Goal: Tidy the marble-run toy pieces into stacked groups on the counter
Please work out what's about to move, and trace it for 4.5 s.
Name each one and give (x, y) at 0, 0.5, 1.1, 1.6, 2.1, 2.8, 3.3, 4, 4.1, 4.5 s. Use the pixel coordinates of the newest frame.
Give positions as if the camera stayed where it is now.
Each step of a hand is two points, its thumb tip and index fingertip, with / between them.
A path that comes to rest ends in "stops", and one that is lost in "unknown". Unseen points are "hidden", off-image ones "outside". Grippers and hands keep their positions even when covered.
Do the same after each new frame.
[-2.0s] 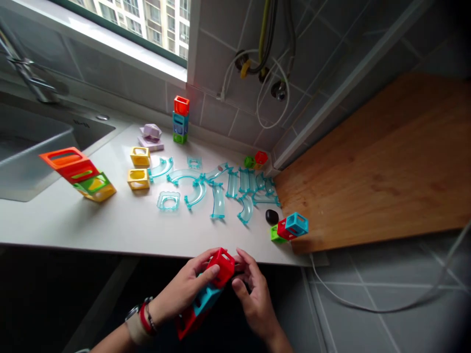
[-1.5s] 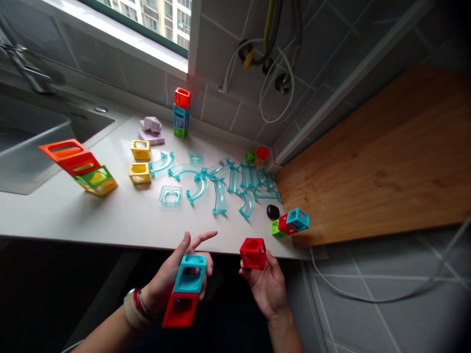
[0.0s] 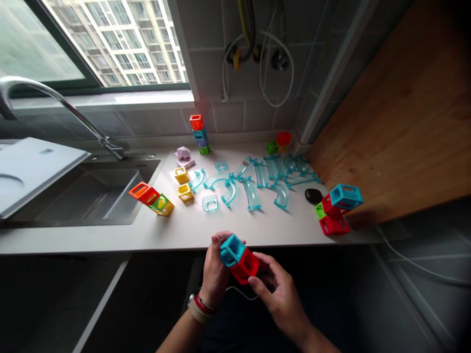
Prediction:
light blue cube block: (233, 251) (239, 253) (221, 230) (238, 249) (212, 186) (193, 136) (269, 134) (271, 141) stops
red cube block: (247, 267) (253, 263) (280, 284) (306, 296) (307, 262) (276, 206) (280, 208) stops
left hand: (217, 237)/(232, 237) (244, 249)/(241, 237) (219, 228)/(225, 220) (245, 254)/(244, 230) (213, 188)/(201, 170) (195, 132)/(191, 130) (269, 132)/(265, 129) (275, 135)/(270, 131) (269, 149)/(264, 145) (234, 236)/(233, 235)
right hand: (251, 279)/(252, 256) (259, 278)/(265, 246) (298, 288)/(281, 273) (330, 309)/(306, 285) (326, 280)/(309, 255) (283, 207)/(279, 198) (292, 205)/(283, 198) (294, 205)/(283, 197) (293, 206)/(283, 199) (284, 212)/(280, 203)

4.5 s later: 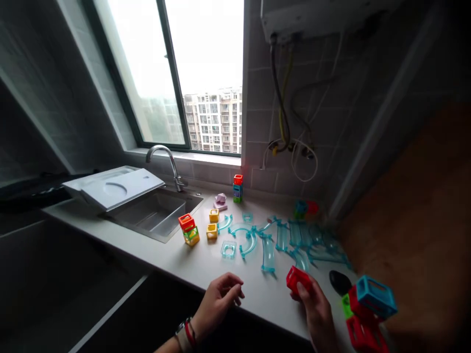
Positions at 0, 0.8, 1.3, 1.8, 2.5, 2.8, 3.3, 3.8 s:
red cube block: (299, 282) (265, 291) (210, 332) (178, 256) (182, 248) stops
left hand: (242, 287)/(242, 288) outside/(232, 314) outside/(210, 313) (177, 265)/(169, 254) (187, 252)/(177, 241) (185, 251)/(163, 232) (222, 279)/(222, 262) (235, 273)/(225, 281)
right hand: (300, 284)/(298, 273) (269, 300)/(261, 284) outside/(242, 311) (285, 319)/(285, 308) (282, 298)/(284, 301) (284, 299)/(281, 300) (315, 305)/(305, 300) (381, 273)/(388, 267)

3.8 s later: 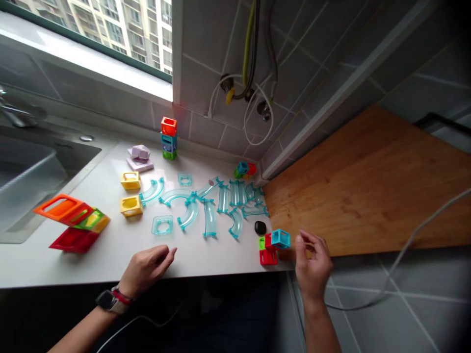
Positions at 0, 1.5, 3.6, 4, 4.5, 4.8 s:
left hand: (174, 255)/(162, 266) (174, 252)/(164, 263) (175, 253)/(168, 262) (178, 251)/(168, 259) (176, 252)/(170, 263) (161, 264)/(160, 272)
right hand: (296, 240)/(298, 233) (271, 244)/(279, 246) unknown

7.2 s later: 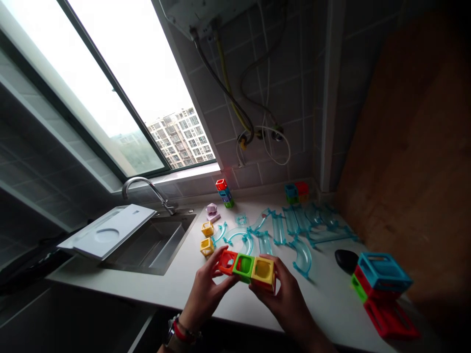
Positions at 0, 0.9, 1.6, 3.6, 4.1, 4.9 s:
red cube block: (263, 285) (284, 289) (280, 289) (273, 257) (271, 258) (391, 232)
orange, green and yellow cube stack: (244, 267) (253, 285) (253, 277) hidden (191, 257) (191, 257)
left hand: (239, 274)/(230, 247) (256, 313)/(251, 278) (258, 290)/(256, 269) unknown
right hand: (254, 284)/(260, 260) (266, 305)/(263, 272) (268, 290)/(275, 247) (281, 275)/(278, 243) (279, 274)/(273, 247) (390, 268)/(358, 238)

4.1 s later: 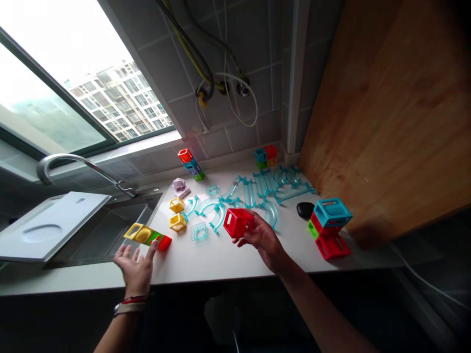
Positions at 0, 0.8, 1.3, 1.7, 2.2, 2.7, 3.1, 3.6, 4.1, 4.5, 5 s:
red cube block: (333, 247) (333, 247) (333, 247) (333, 247) (333, 247) (333, 247) (333, 247) (333, 247) (301, 233) (295, 231) (300, 238)
red cube block: (238, 223) (338, 181) (351, 192) (355, 178) (276, 240) (296, 297) (259, 255) (250, 243) (257, 248) (264, 251) (264, 253)
light blue cube block: (332, 213) (332, 213) (332, 213) (332, 213) (332, 213) (332, 213) (332, 213) (332, 213) (320, 213) (320, 222) (326, 228)
left hand: (163, 243)/(130, 242) outside/(348, 331) outside outside (261, 298)/(260, 269) (286, 324)/(291, 279) (259, 268)/(260, 247) (251, 253)/(248, 237) (254, 257)/(260, 239) (262, 259)/(264, 242) (267, 263)/(264, 240)
right hand: (244, 236)/(239, 212) (336, 211)/(313, 191) (302, 216)/(292, 193) (320, 225)/(306, 209) (271, 261)/(285, 231) (288, 314)/(309, 290) (303, 284)/(318, 255) (320, 258)/(333, 242) (303, 245)/(313, 220) (301, 246)/(304, 226) (314, 251)/(309, 230)

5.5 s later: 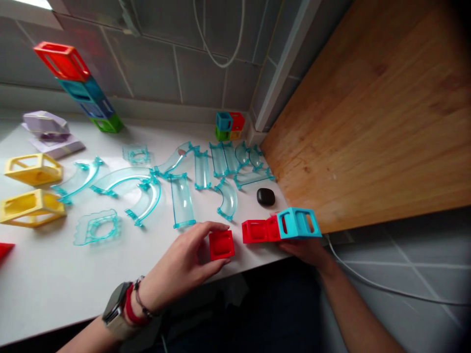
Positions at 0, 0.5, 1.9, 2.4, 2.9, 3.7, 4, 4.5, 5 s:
red cube block: (255, 231) (248, 243) hidden (245, 243) (244, 242) hidden hidden hidden (243, 243)
red cube block: (222, 244) (226, 244) (223, 245) (223, 246) (223, 245) (253, 241) stops
light blue cube block: (298, 225) (293, 242) hidden (287, 241) (286, 238) (285, 234) (286, 234) (285, 231) (212, 165)
red and green cube stack: (274, 229) (266, 241) hidden (261, 241) (260, 239) hidden hidden (277, 246) (273, 241)
left hand: (227, 259)/(229, 233) (231, 257)/(232, 230) (231, 257)/(233, 234) (229, 259)/(235, 236) (227, 259)/(236, 235) (290, 262)/(291, 214) (299, 262)/(291, 225) (302, 261)/(289, 224) (222, 170)/(209, 151)
right hand: (274, 244)/(270, 226) (264, 255)/(262, 228) unknown

